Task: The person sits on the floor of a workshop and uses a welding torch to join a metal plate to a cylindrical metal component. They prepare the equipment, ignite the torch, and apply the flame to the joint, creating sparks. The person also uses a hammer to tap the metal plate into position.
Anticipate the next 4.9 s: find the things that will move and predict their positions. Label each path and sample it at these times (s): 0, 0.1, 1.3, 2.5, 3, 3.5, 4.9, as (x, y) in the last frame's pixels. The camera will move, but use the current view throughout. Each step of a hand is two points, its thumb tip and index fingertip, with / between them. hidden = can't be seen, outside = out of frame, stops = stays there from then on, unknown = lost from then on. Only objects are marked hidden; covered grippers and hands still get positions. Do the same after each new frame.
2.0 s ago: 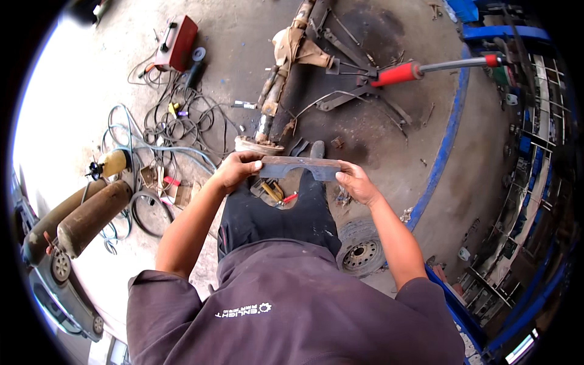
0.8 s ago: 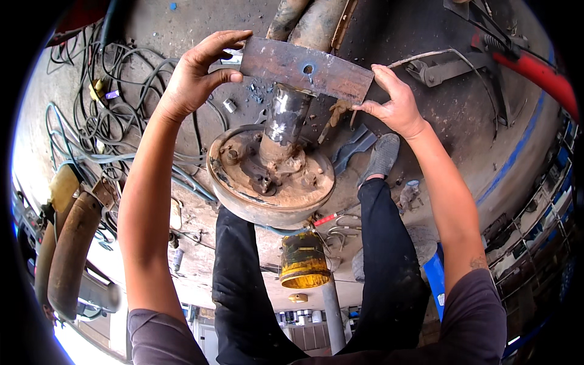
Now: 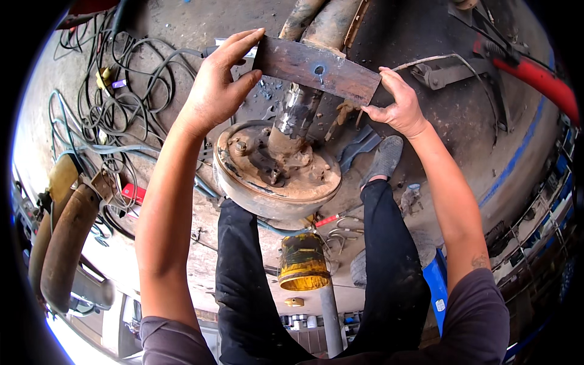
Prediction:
rusty metal bracket plate: (317, 70) (317, 71) (335, 75) (320, 69) stops
left hand: (255, 73)/(267, 30) (250, 77)/(270, 30) (273, 81)/(280, 44) (252, 70)/(246, 41) (233, 301)/(225, 292) (212, 294)/(204, 283) (122, 192)/(120, 185)
right hand: (363, 110)/(378, 74) (365, 109)/(379, 75) (361, 98)/(346, 84) (368, 99)/(358, 84) (416, 179)/(413, 179) (357, 292)/(354, 296) (352, 226)/(352, 229)

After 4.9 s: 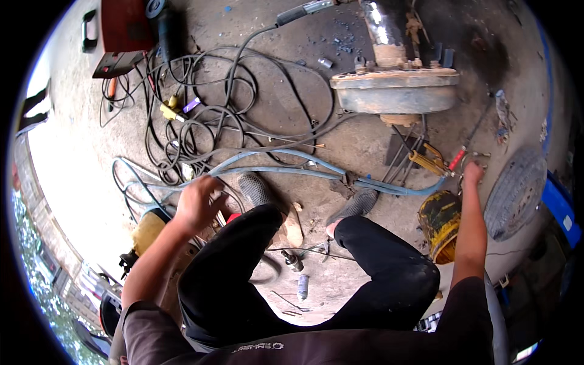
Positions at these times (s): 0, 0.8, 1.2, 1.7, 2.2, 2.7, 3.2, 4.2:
red-handled gas torch with blue hoses: (458, 158) (482, 160) (503, 214) (482, 242) (469, 200) (473, 172) (428, 183) (355, 199)
purple lighter: (191, 106) hidden hidden hidden hidden hidden (288, 18) outside
left hand: (228, 199)/(224, 192) (173, 93)/(172, 92) (296, 102)/(288, 90) (415, 251)/(412, 236) (415, 219)/(400, 214) (417, 200)/(396, 187) outside outside
right hand: (474, 157)/(474, 161) (476, 143)/(476, 145) (505, 190)/(496, 178) (484, 203)/(473, 208) (460, 158)/(454, 172) (460, 132)/(452, 144) (403, 162)/(403, 168) (336, 193)/(345, 200)

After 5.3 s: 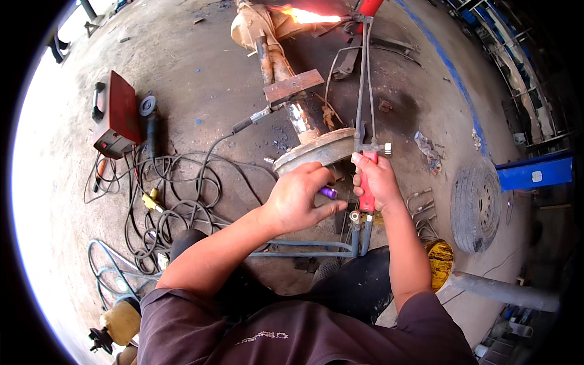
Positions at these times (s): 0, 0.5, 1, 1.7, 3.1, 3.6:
purple lighter: (328, 193) (351, 227) (346, 225) hidden (211, 210) (211, 210)
left hand: (337, 203)/(330, 182) (346, 220)/(356, 207) (344, 231)/(352, 200) (249, 205)/(252, 202) (354, 228)/(357, 216) (364, 207)/(362, 191)

